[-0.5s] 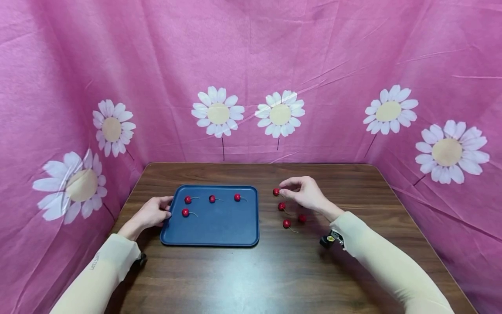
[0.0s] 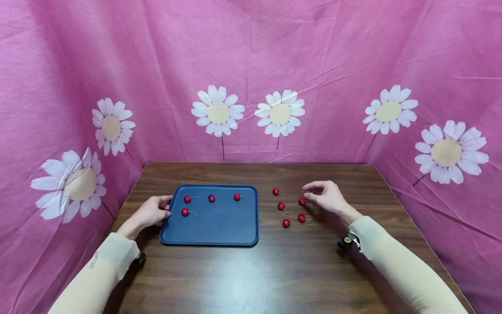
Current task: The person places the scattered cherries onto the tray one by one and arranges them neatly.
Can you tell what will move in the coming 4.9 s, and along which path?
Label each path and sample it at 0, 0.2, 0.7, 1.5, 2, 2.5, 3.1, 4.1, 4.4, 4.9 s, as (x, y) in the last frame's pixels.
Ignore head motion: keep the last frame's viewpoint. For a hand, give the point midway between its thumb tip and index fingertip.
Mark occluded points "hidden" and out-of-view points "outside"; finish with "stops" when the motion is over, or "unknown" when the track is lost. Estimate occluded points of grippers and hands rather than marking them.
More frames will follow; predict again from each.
red cherry: (302, 201) (302, 201) (302, 201) (302, 199) (300, 193) (287, 190) (263, 192) (222, 200) (213, 204) (212, 211)
right hand: (310, 194) (313, 197) (314, 201) (315, 200) (312, 194) (300, 192) (275, 193) (231, 201) (223, 205) (220, 212)

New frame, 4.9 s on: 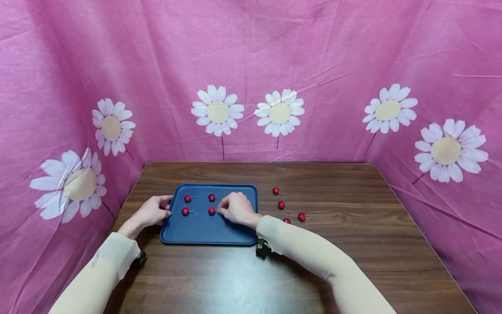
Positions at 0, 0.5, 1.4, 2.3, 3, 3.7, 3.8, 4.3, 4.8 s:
right hand: (220, 212) (219, 212) (219, 213) (211, 213) (212, 213) (254, 195) (263, 191) (299, 196) (313, 218)

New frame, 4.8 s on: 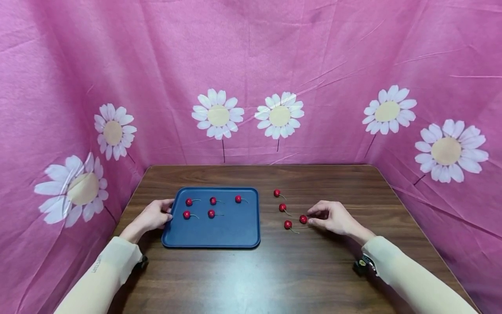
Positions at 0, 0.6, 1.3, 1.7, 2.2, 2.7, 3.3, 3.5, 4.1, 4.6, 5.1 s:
red cherry: (303, 220) (303, 219) (300, 218) (299, 211) (286, 205) (269, 203) (247, 204) (243, 207) (238, 214) stops
right hand: (314, 219) (313, 224) (311, 222) (310, 216) (296, 210) (278, 209) (255, 209) (251, 211) (246, 217) stops

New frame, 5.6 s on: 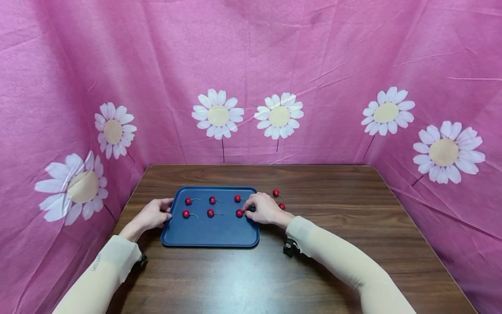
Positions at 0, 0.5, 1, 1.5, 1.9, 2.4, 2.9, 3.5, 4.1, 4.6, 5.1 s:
red cherry: (286, 224) (286, 224) (286, 224) (286, 224) (286, 224) (286, 225) (284, 225) (280, 217) (259, 210) (233, 210) (198, 217)
right hand: (248, 214) (255, 205) (286, 204) (298, 223) (296, 231) (297, 227) (293, 228) (289, 222) (267, 215) (241, 215) (205, 222)

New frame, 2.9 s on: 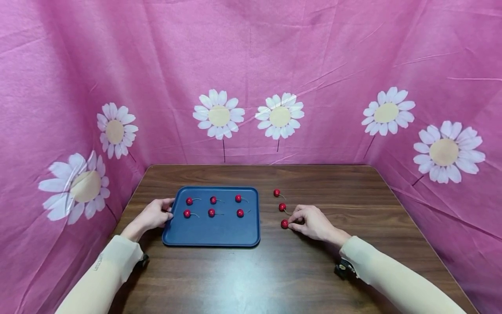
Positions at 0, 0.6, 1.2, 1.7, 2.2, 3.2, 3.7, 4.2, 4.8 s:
red cherry: (285, 224) (280, 216) (260, 209) (234, 210) (199, 217) (184, 229) stops
right hand: (294, 228) (290, 221) (268, 214) (242, 214) (206, 222) (188, 231) (189, 231) (191, 232) (214, 222)

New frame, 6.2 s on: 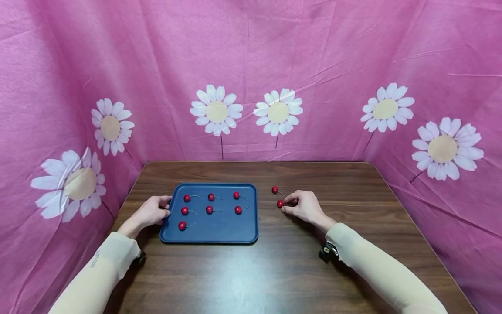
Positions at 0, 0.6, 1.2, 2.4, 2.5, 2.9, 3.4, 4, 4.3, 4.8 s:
red cherry: (280, 204) (281, 203) (280, 201) (238, 203) (233, 205) (217, 212) (210, 224) stops
right hand: (288, 207) (290, 206) (289, 203) (247, 205) (241, 207) (224, 215) (217, 226) stops

